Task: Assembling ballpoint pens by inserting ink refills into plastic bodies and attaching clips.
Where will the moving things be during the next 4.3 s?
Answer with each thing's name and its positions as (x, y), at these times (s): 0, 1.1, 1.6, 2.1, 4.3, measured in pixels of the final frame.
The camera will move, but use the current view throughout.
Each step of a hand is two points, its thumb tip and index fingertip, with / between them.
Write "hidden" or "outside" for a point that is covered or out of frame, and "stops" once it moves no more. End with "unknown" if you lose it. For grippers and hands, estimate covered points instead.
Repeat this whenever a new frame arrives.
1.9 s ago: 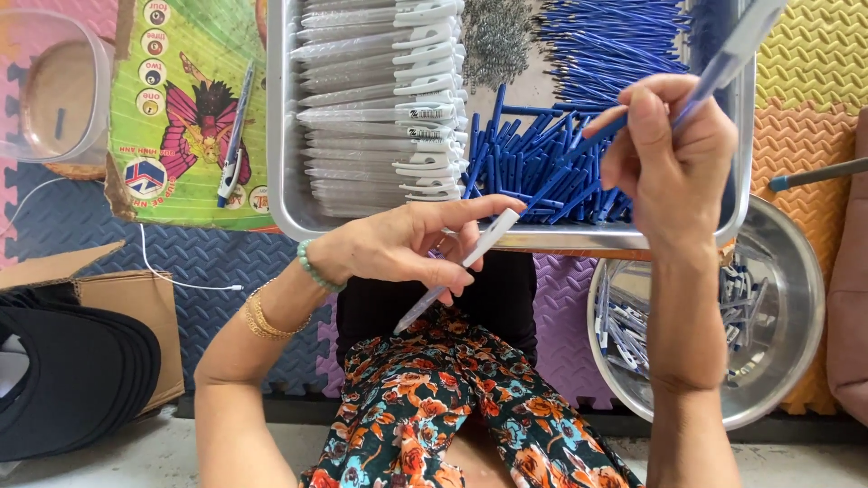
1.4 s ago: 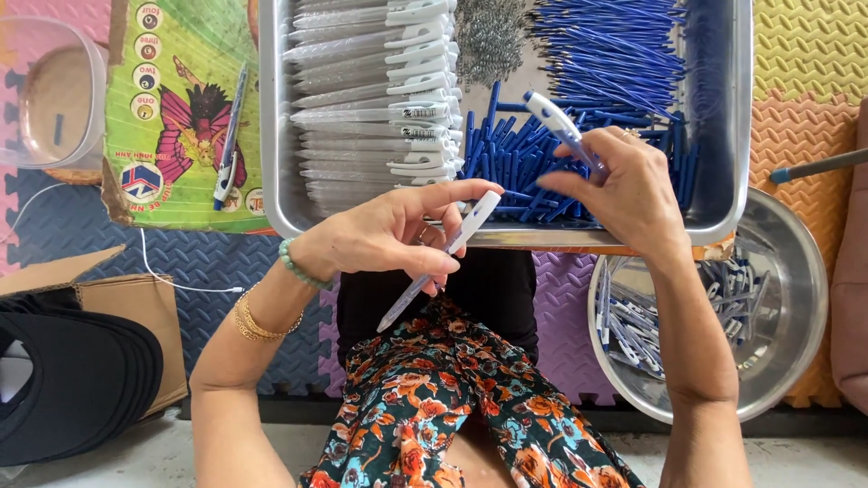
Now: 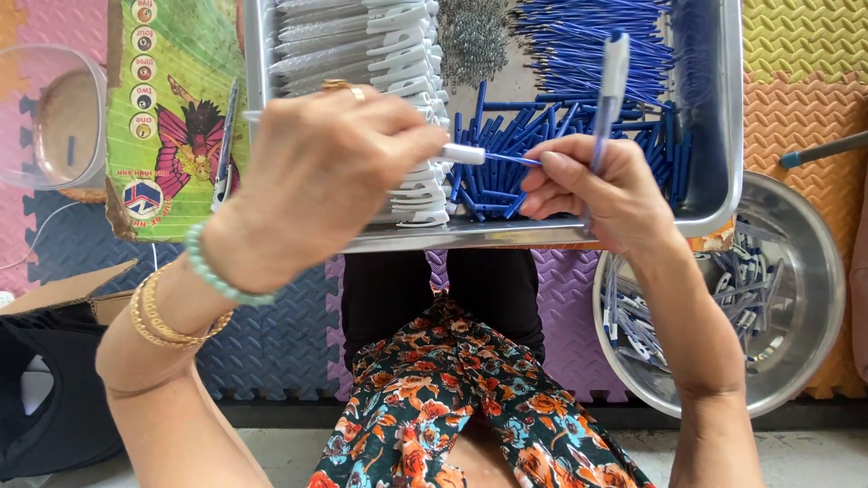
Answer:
blue and white click pen: (605, 122) (640, 125) (644, 55) (651, 70) (585, 443)
clear pen barrel with white clip: (387, 141) (462, 140) (462, 69) outside hidden
thin blue ink refill: (515, 160) (570, 145) hidden hidden hidden
left hand: (412, 130)/(421, 141) (469, 132)/(482, 127) unknown
right hand: (552, 161)/(531, 157) (611, 154)/(610, 143) (647, 81)/(651, 71) (641, 89)/(648, 73) (699, 483)/(631, 469)

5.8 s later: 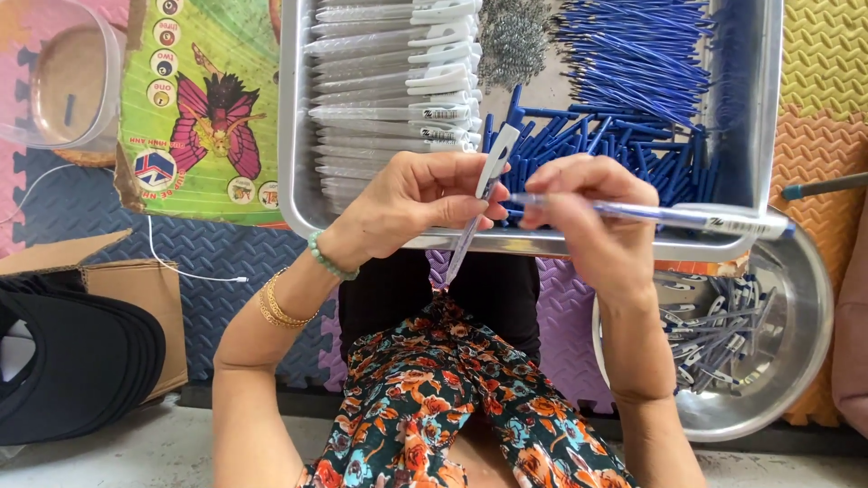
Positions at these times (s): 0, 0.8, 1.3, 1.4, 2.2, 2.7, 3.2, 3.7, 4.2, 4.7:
blue and white click pen: (651, 214) (642, 219) (713, 230) (717, 171) (692, 87) (563, 142) (600, 128) (623, 123) (729, 117) (706, 86)
clear pen barrel with white clip: (480, 203) (487, 214) (485, 223) (486, 230) (474, 281) (454, 250) (440, 136) (426, 106) (408, 104) (441, 111)
thin blue ink refill: hidden hidden hidden hidden hidden hidden hidden (538, 162) (595, 139) hidden
left hand: (483, 206)/(504, 161) (490, 217)/(506, 171) (490, 222)/(515, 173) (490, 232)/(521, 182) (481, 294)/(533, 210) (456, 251)/(500, 189) (508, 161)/(510, 165) (490, 122)/(487, 137) (433, 104)/(463, 102) (460, 100)/(487, 97)
right hand: (544, 191)/(553, 196) (516, 197)/(537, 197) (603, 166)/(578, 209) (607, 132)/(568, 140) (608, 115)/(609, 146) (552, 165)/(555, 155) (554, 153)/(514, 157) (561, 167)/(538, 153) (647, 157)/(639, 146) (702, 101)/(706, 82)

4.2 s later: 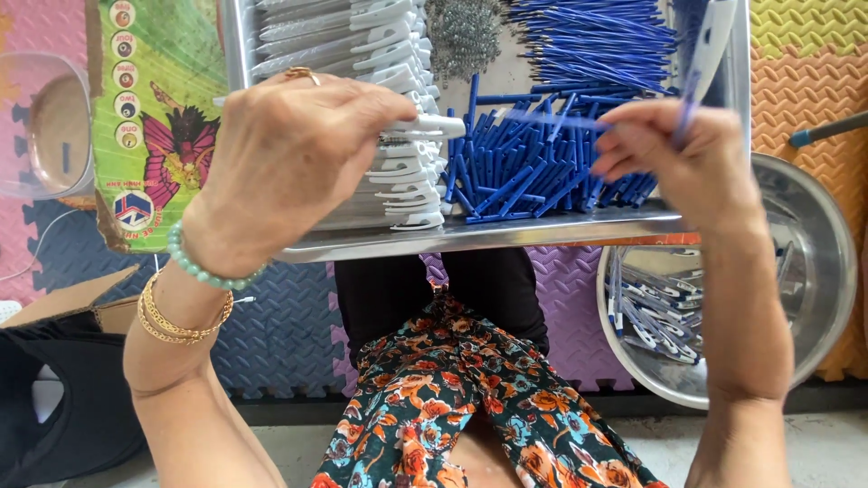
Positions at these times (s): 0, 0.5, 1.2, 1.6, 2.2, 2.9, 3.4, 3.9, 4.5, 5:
blue and white click pen: (697, 79) (675, 48) (610, 73) (610, 73) (601, 104) (613, 61) (800, 46) (798, 98) (796, 194) (725, 228)
clear pen barrel with white clip: (355, 117) (395, 116) (366, 200) (369, 213) (372, 226) stops
left hand: (374, 114)/(402, 109) (405, 106)/(430, 99) (373, 207)/(391, 182) (369, 218)/(380, 205) (521, 113)/(506, 102) (463, 16)/(456, 25) (215, 29)/(212, 7) (272, 132)/(266, 73) (252, 112)/(249, 78) (224, 50)/(232, 102)
right hand: (619, 132)/(609, 121) (673, 64)/(675, 43) (621, 89)/(623, 74) (624, 86)/(633, 74) (611, 111)/(615, 90) (635, 71)/(634, 54) (737, 75)/(748, 79) (726, 109)/(729, 116) (723, 182)/(696, 183) (753, 255)/(635, 237)

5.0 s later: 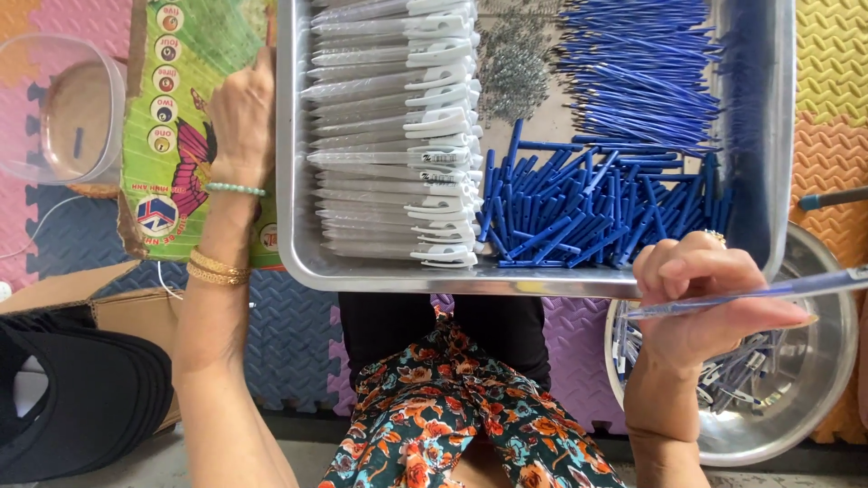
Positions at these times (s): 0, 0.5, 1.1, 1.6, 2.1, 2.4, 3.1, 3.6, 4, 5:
blue and white click pen: (766, 291) (732, 298) (699, 273) (647, 245) (624, 251) (626, 260) (614, 307) (712, 224) (649, 226) (572, 163)
clear pen barrel with white clip: hidden (272, 41) (195, 109) (433, 232) (468, 252) (470, 255) (472, 254) (484, 259) (494, 276) (474, 237)
blue plastic plunger tube: hidden hidden hidden (440, 130) (489, 167) (495, 167) (495, 168) (546, 217) hidden hidden
left hand: (267, 56)/(267, 106) (257, 84)/(259, 70) (215, 122)/(202, 92) (428, 247)/(450, 181) (464, 256)/(489, 213) (467, 260)/(490, 214) (469, 266)/(481, 213) (470, 273)/(501, 228) (488, 290)/(523, 248) (465, 263)/(488, 211)
right hand: (797, 323)/(670, 287) (697, 289)/(642, 261) (634, 254)/(613, 257) (541, 254)/(559, 233) (531, 249)/(536, 238) (527, 249)/(534, 237) (502, 255)/(518, 262) (593, 218)/(556, 211) (557, 249)/(545, 248) (567, 226)/(573, 209)

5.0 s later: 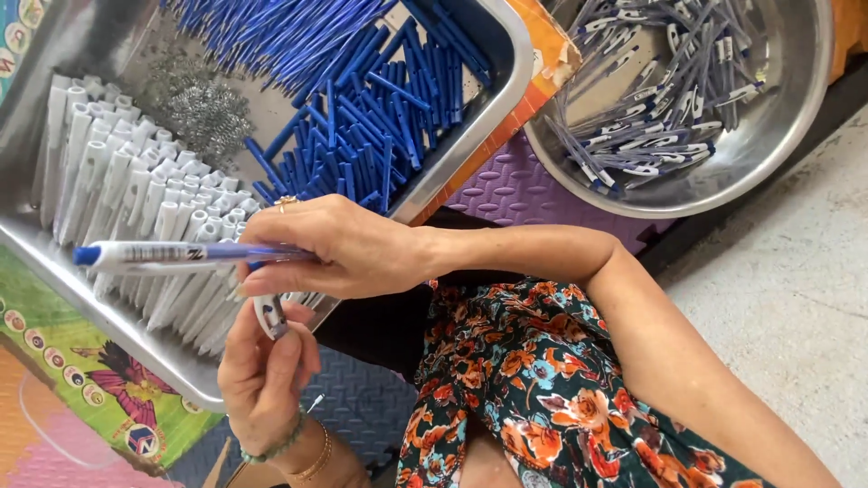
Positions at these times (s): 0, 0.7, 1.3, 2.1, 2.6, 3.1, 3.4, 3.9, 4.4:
blue and white click pen: (197, 253) (284, 239) (235, 205) (261, 169) (262, 178) (271, 141) (306, 188) (313, 168) (328, 155)
clear pen barrel with white clip: (274, 320) (289, 331) (279, 317) (287, 318) (285, 323) (281, 316) (276, 314) (226, 322) (174, 339)
blue plastic plunger tube: hidden hidden (263, 275) (282, 244) (279, 244) (279, 187) hidden hidden hidden
left hand: (292, 341)/(261, 293) (294, 349)/(277, 285) (290, 333)/(267, 275) (297, 333)/(282, 282) (301, 339)/(281, 289) (297, 336)/(278, 285) (292, 333)/(272, 280) (241, 321)/(235, 285) (205, 313)/(202, 290)
right hand: (263, 293)/(255, 274) (284, 281)/(306, 267) (245, 257)/(258, 254) (269, 226)/(279, 225) (272, 255)/(280, 245) (269, 217)/(275, 205) (327, 220)/(332, 210) (303, 227)/(293, 240) (320, 232)/(304, 230)

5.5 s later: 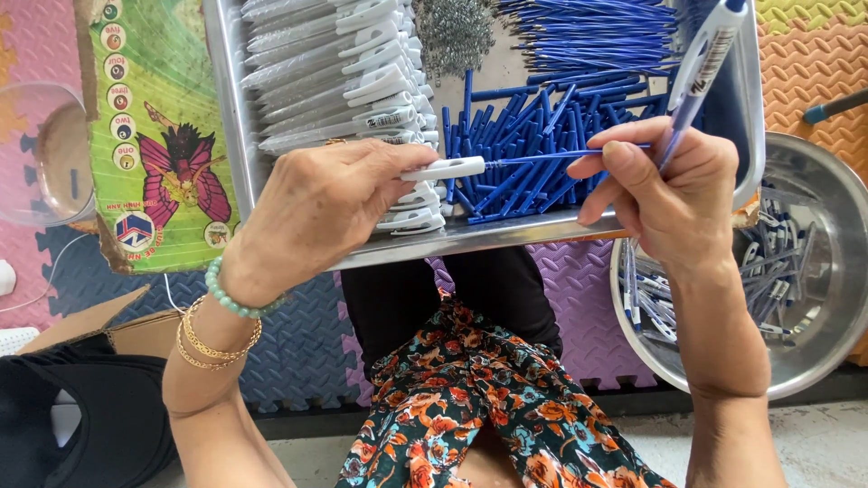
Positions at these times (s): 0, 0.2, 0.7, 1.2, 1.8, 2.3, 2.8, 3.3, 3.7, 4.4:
blue and white click pen: (696, 88) (704, 94) (703, 87) (713, 43) (651, 25) (685, 41) (672, 90) (676, 121) (733, 201) (811, 298)
clear pen barrel with white clip: (393, 175) (387, 177) (453, 159) (461, 68) (429, 35) (449, 26) (440, 27) (409, 34) (345, 222) hidden
thin blue ink refill: (563, 155) (567, 158) (584, 142) hidden hidden hidden hidden hidden hidden hidden
left hand: (408, 185)/(431, 150) (399, 186)/(421, 152) (480, 176)/(488, 146) (481, 78)/(471, 76) (452, 45)/(446, 41) (470, 12)/(466, 21) (464, 27)/(454, 30) (438, 32)/outside (382, 231)/(394, 201) (380, 194)/(384, 170)
right hand: (614, 153)/(603, 146) (624, 155)/(614, 149) (621, 138)/(615, 135) (656, 74)/(670, 62) (677, 39)/(685, 36) (687, 66)/(703, 62) (662, 109)/(674, 91) (643, 145)/(666, 113) (687, 203)/(702, 203) (784, 281)/(774, 279)

